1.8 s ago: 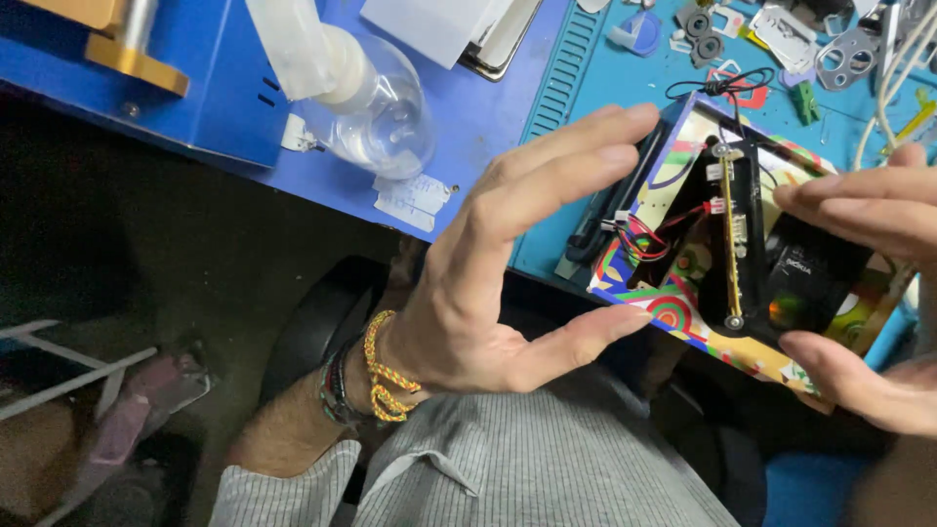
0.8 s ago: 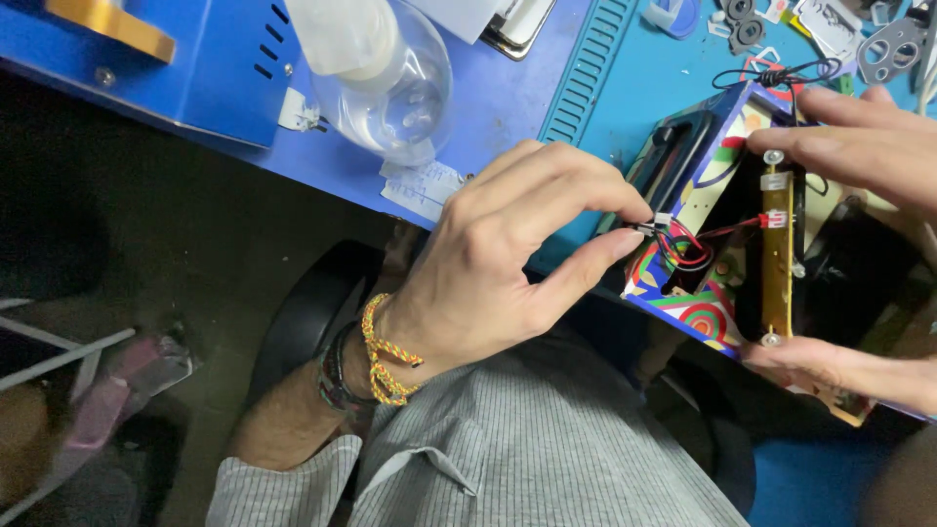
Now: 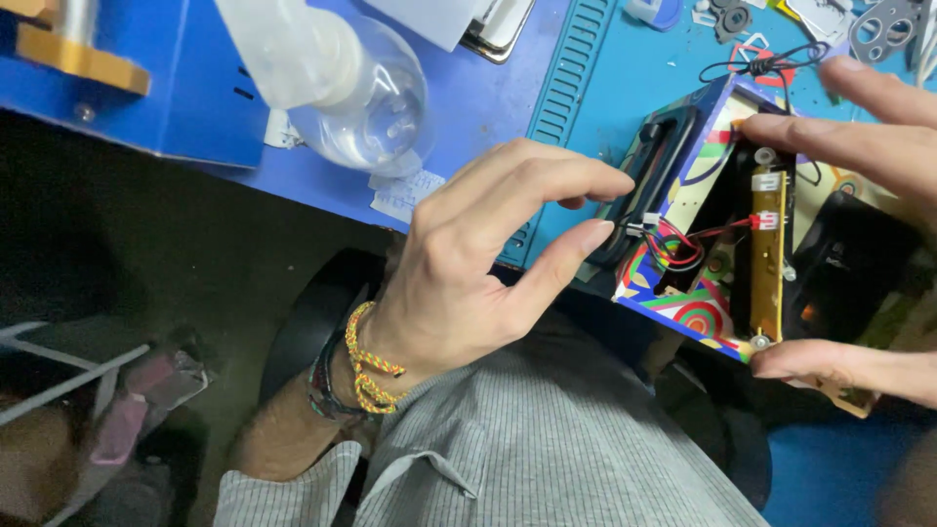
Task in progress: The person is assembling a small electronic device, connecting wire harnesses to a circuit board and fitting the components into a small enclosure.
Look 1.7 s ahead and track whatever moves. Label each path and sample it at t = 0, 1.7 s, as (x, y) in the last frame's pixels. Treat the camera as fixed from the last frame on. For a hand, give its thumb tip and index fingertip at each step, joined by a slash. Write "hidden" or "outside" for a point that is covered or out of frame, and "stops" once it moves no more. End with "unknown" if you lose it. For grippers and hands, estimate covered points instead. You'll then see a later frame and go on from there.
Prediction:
yellow-backed circuit board with black faceplate: (769, 249) outside
left hand: (602, 217)/(614, 187) (776, 347)/(773, 150)
right hand: (767, 376)/(781, 123) (823, 363)/(847, 211)

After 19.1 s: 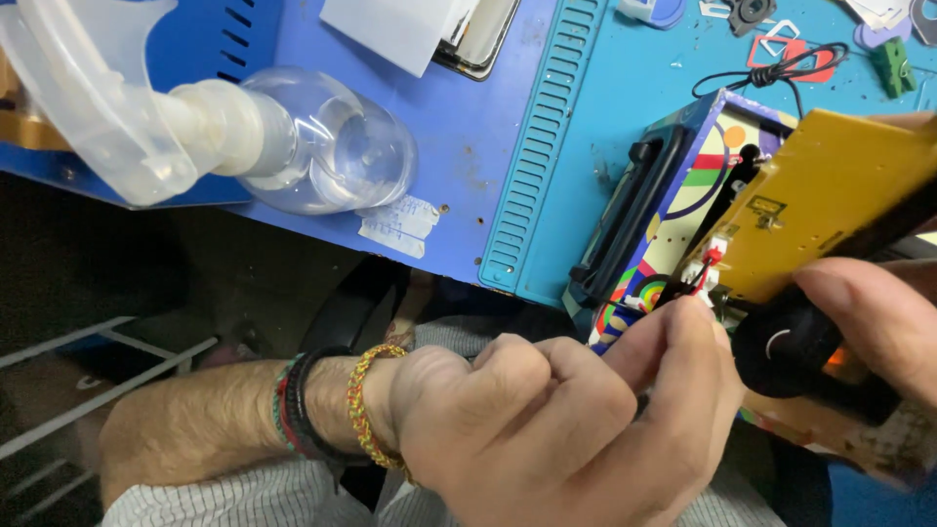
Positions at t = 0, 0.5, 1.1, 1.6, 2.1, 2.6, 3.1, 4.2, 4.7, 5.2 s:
yellow-backed circuit board with black faceplate: hidden hidden (824, 213) (846, 186) (824, 182) (802, 175) (706, 172) (630, 221) (625, 218) (622, 217)
red and black wire harness with white connector: (697, 288) (698, 298) (695, 305) (665, 313) (672, 314) (669, 304) (669, 304) hidden hidden (691, 294)
left hand: (673, 334)/(690, 320) (719, 323)/(676, 353) (720, 343)/(682, 362) (677, 407)/(716, 339) (626, 282)/(668, 278) (641, 238)/(664, 127) (683, 248)/(663, 173) (638, 274)/(564, 241) (634, 277)/(566, 238) (630, 276)/(563, 238)

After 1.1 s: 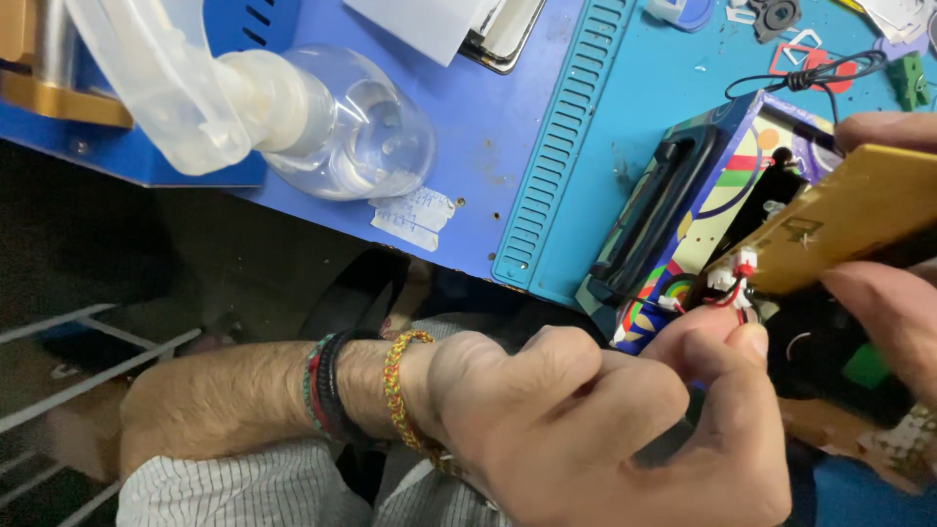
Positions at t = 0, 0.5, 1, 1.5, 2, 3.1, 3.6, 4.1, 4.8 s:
yellow-backed circuit board with black faceplate: (834, 217) (848, 193) (829, 188) (816, 179) (749, 164) (670, 210) (667, 207) (663, 206) (675, 214)
red and black wire harness with white connector: (731, 297) (707, 303) (713, 304) (701, 297) (701, 297) hidden hidden (725, 286) (710, 291)
left hand: (759, 335)/(712, 355) (723, 396)/(757, 330) (673, 270)/(706, 269) (678, 229)/(709, 116) (720, 241)/(705, 163) (677, 264)/(600, 229) (673, 267)/(602, 226) (669, 265)/(600, 226) (679, 251)/(617, 234)
right hand: (821, 254)/(852, 130) (813, 233)/(800, 196) (830, 266)/(777, 251) (829, 217)/(840, 165) (793, 333)/(776, 282) unknown

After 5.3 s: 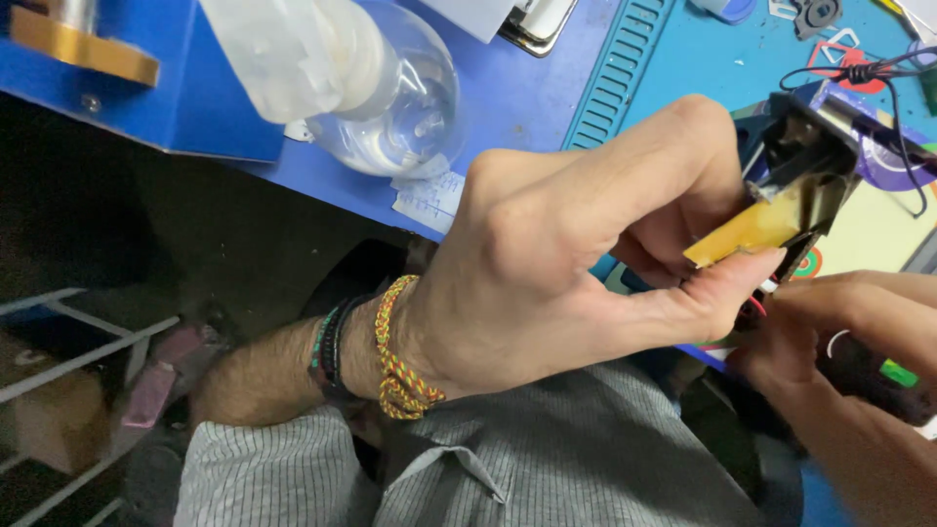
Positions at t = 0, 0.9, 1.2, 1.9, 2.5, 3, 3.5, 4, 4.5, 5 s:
yellow-backed circuit board with black faceplate: (769, 208) (761, 210) (762, 216) (733, 246) (709, 227) (712, 221) (707, 221) (707, 217) (694, 226) (714, 211)
red and black wire harness with white connector: (764, 293) (752, 302) (746, 309) (736, 294) (749, 291) (757, 274) (751, 272) (748, 269) (727, 268) (754, 285)
left hand: (760, 250)/(684, 237) (743, 258)/(678, 242) (741, 261)/(676, 252) (736, 304)/(687, 200) (709, 300)/(729, 172) (667, 293)/(704, 167) (720, 281)/(747, 149) (708, 284)/(734, 144) (681, 309)/(702, 159) (677, 311)/(705, 145)
right hand: (737, 324)/(739, 353) (746, 341)/(772, 319) (759, 324)/(755, 321) (767, 328)/(757, 303) (758, 333)/(759, 315) (764, 337)/(770, 309) (773, 347)/(784, 298) (773, 345)/(783, 298) (764, 356)/(784, 290) (844, 354)/(853, 311)

